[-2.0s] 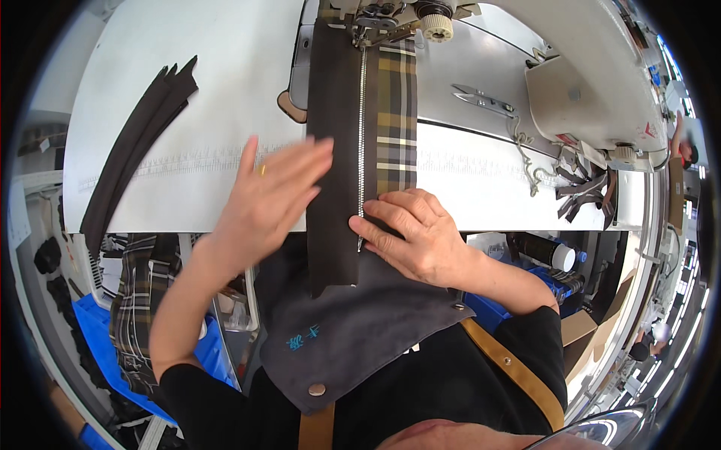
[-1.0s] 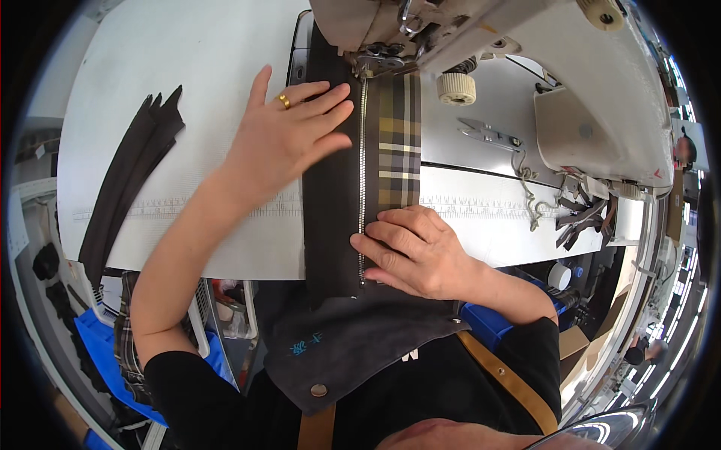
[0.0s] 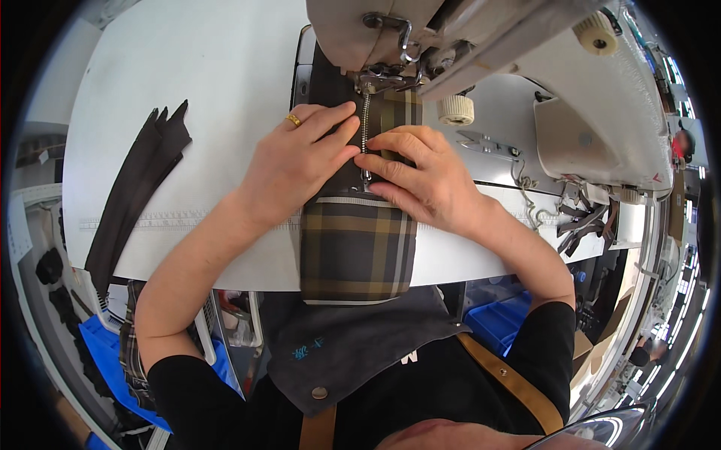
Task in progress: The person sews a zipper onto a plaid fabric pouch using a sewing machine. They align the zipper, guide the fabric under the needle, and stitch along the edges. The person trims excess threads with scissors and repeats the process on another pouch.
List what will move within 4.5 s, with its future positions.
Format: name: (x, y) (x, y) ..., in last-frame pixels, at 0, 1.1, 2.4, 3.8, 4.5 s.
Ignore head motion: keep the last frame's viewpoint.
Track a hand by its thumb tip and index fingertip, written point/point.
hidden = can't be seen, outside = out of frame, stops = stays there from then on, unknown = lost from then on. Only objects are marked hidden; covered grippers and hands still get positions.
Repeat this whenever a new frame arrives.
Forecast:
plaid fabric pouch with zipper and dark strip: (358, 200) (354, 156) (362, 156) (363, 153) (351, 153)
left hand: (344, 151)/(355, 117) (334, 116)/(356, 101) (341, 114)/(348, 101) (345, 95)/(346, 91) (346, 96)/(347, 92)
right hand: (376, 190)/(363, 160) (395, 134)/(379, 111) (382, 118)/(378, 107) (370, 224)/(367, 194) (327, 220)/(315, 141)

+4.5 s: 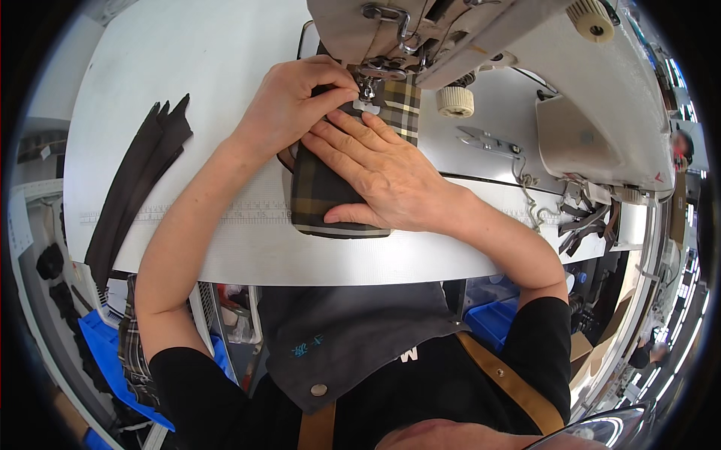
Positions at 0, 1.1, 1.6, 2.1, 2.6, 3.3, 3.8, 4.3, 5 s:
plaid fabric pouch with zipper and dark strip: (351, 148) (348, 151) (354, 152) (356, 152) (352, 154) (353, 138) stops
left hand: (348, 92)/(349, 88) (348, 92)/(349, 89) (338, 108)/(352, 100) (329, 112)/(352, 103) (330, 111)/(351, 104) (333, 96)/(352, 93) (332, 94)/(351, 90) (327, 93)/(348, 90) (326, 90)/(350, 86)
right hand: (327, 216)/(316, 136) (350, 181)/(349, 129) (391, 136)/(378, 115) (394, 123)/(373, 107) (390, 128)/(371, 108) (395, 117)/(369, 95) (401, 112)/(370, 92) (381, 90)/(381, 88) (683, 151)/(685, 152)

